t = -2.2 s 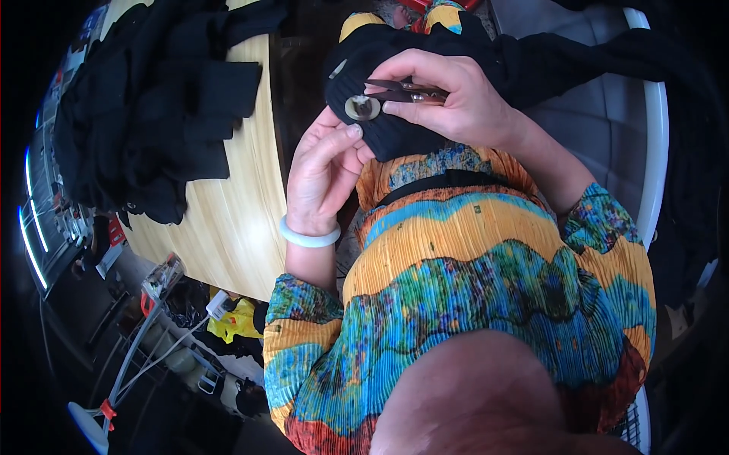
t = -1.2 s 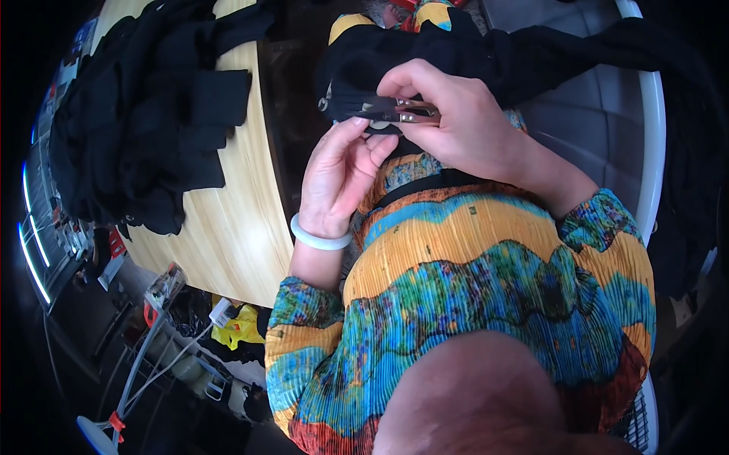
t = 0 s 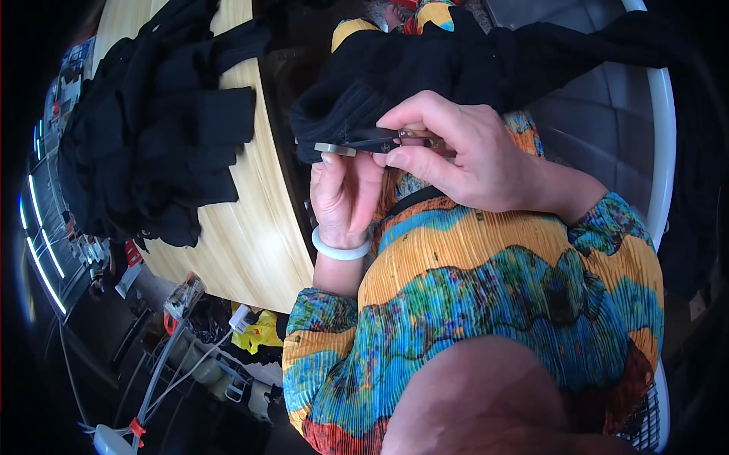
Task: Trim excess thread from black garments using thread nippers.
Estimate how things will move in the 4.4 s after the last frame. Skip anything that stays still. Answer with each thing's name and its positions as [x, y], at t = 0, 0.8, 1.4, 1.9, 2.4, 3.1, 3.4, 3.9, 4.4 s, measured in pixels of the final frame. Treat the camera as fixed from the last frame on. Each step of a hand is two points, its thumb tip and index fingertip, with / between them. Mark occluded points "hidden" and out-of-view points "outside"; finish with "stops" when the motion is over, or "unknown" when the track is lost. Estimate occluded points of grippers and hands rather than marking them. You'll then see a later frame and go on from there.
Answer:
metal thread nippers: [393, 140] [444, 79] [477, 52] [368, 27] [393, 6] hidden hidden hidden hidden
black buttoned cardigan: [416, 71] [393, 81] [423, 84] [454, 93] [468, 75] [460, 38] [397, 2] hidden [84, 153]
left hand: [313, 162]/[332, 117] [317, 159]/[335, 108] [391, 150]/[394, 134] [564, 212]/[550, 191] [498, 148]/[505, 137] [452, 81]/[423, 56] unknown
right hand: [400, 152]/[393, 122] [414, 89]/[419, 66] [445, 60]/[438, 55] [363, 53]/[358, 29] [394, 28]/[383, 9] unknown

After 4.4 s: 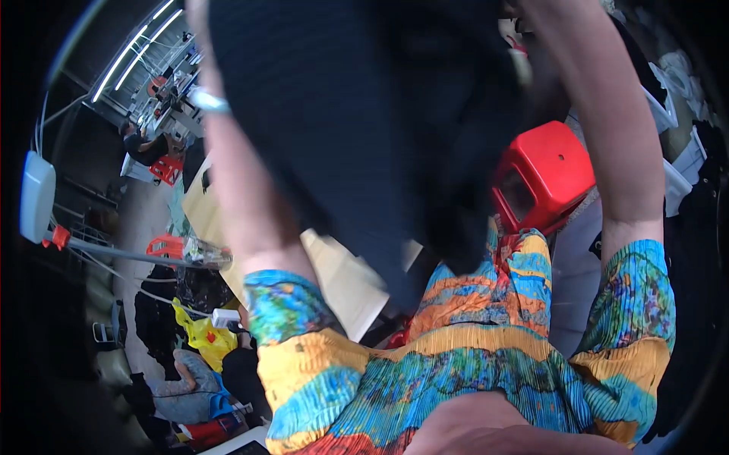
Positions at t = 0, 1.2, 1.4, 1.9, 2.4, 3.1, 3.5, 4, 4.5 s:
metal thread nippers: hidden hidden hidden hidden hidden hidden [617, 288] [636, 300] [650, 309]
black buttoned cardigan: [370, 125] [425, 130] [425, 130] [425, 130] [425, 130] [425, 130] [425, 130] hidden hidden
black buttoned cardigan: hidden [696, 348] [696, 348] [696, 348] [696, 348] [708, 326] [684, 315] [658, 294] [632, 293]
left hand: [190, 65]/[208, 57] [543, 170]/[555, 152] [577, 206]/[590, 194] [628, 327]/[636, 319] [622, 333]/[629, 325] [644, 300]/[646, 289] [636, 247]/[635, 259] [555, 258]/[569, 247] [524, 273]/[535, 265]

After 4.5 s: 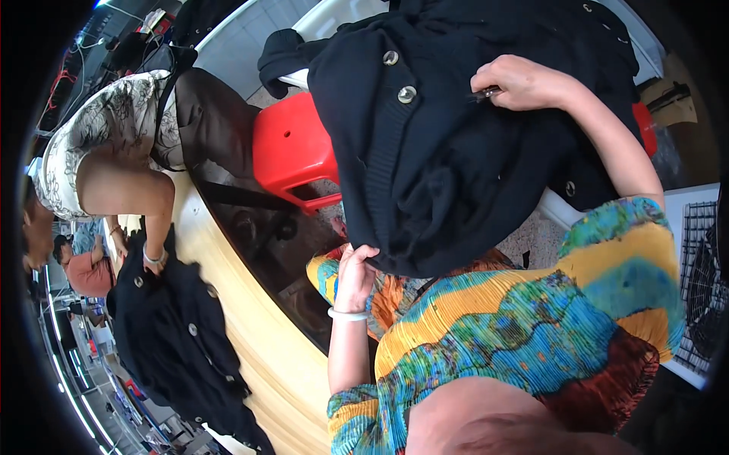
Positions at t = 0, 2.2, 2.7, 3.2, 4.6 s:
metal thread nippers: [485, 93] hidden hidden [251, 407] [278, 382]
black buttoned cardigan: [444, 142] hidden [243, 430] [286, 441] [281, 415]

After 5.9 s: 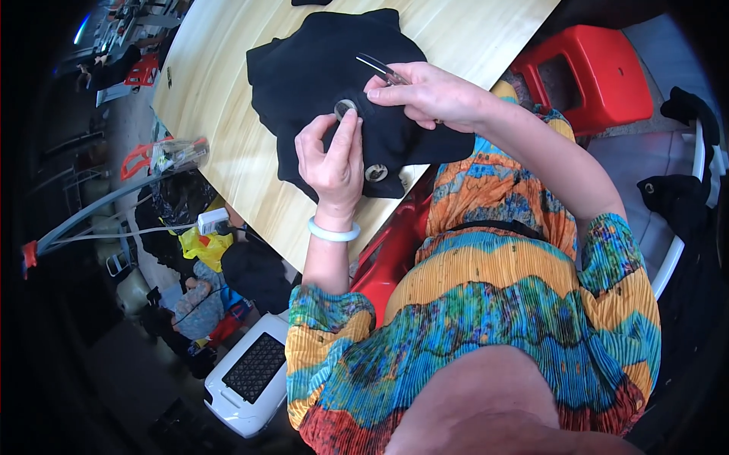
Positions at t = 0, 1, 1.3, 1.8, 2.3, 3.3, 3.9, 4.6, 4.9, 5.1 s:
metal thread nippers: [385, 72] [414, 73] [389, 145] [399, 130] [384, 81] [369, 41] [385, 129] [378, 108] [392, 107] [410, 109]
left hand: [357, 124]/[351, 111] [335, 112]/[345, 108] [345, 110]/[353, 106] [347, 115]/[354, 110] [284, 98]/[294, 94] [366, 123]/[359, 114] [347, 122]/[348, 123] [402, 160]/[379, 155] [395, 147]/[380, 144] [394, 145]/[378, 143]
right hand: [369, 94]/[373, 98] [412, 88]/[417, 69] [402, 143]/[391, 162] [400, 118]/[388, 140] [376, 100]/[373, 64] [349, 62]/[357, 39] [394, 141]/[395, 119] [380, 115]/[385, 100] [393, 117]/[396, 100] [407, 120]/[408, 103]

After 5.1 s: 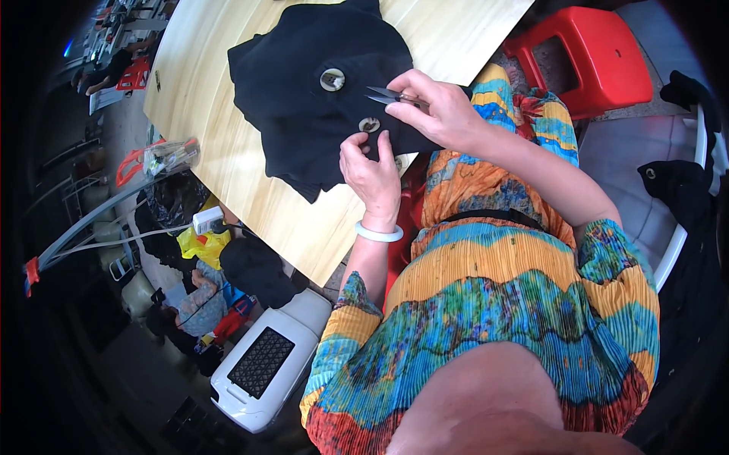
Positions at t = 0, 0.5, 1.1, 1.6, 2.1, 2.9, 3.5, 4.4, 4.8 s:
metal thread nippers: [396, 98] [365, 57] [378, 66] [393, 69] [399, 73] [406, 76] [390, 122] [418, 59] [407, 70]
black buttoned cardigan: [325, 96] [323, 86] [309, 87] [314, 86] [312, 88] [316, 84] [322, 83] [338, 88] [325, 97]
left hand: [383, 135]/[366, 134] [313, 87]/[304, 70] [349, 112]/[328, 98] [341, 112]/[341, 114] [345, 136]/[325, 130] [354, 117]/[360, 121] [353, 115]/[361, 112] [271, 87]/[265, 80] [410, 178]/[372, 160]
right hand: [393, 110]/[394, 92] [358, 83]/[346, 30] [367, 94]/[354, 55] [385, 96]/[371, 63] [391, 101]/[374, 66] [401, 99]/[391, 66] [405, 115]/[397, 140] [430, 60]/[412, 71] [402, 81]/[398, 67]

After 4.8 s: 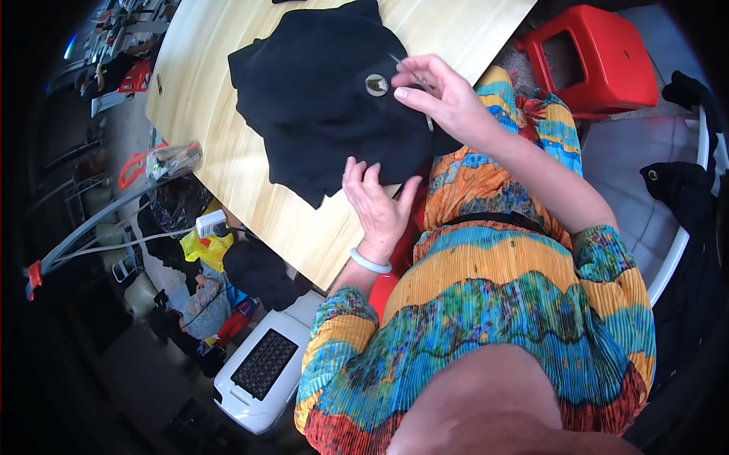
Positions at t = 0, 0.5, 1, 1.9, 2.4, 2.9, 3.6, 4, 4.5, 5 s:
metal thread nippers: [410, 73] [397, 37] [402, 20] outside [382, 16] [389, 36] [400, 68] [365, 109] [339, 115] [386, 61]
black buttoned cardigan: [328, 100] [338, 97] [252, 109] [347, 106] [360, 100] [357, 99] [349, 95] stops
left hand: [413, 180]/[375, 162] [319, 144]/[306, 138] [247, 195]/[227, 179] [341, 132]/[332, 105] [337, 128]/[316, 92] [307, 99]/[297, 85] [339, 108]/[335, 100] [316, 118]/[319, 117] [312, 122]/[314, 119] [294, 141]/[290, 136]
right hand: [405, 84]/[400, 70] [369, 75]/[368, 51] unknown

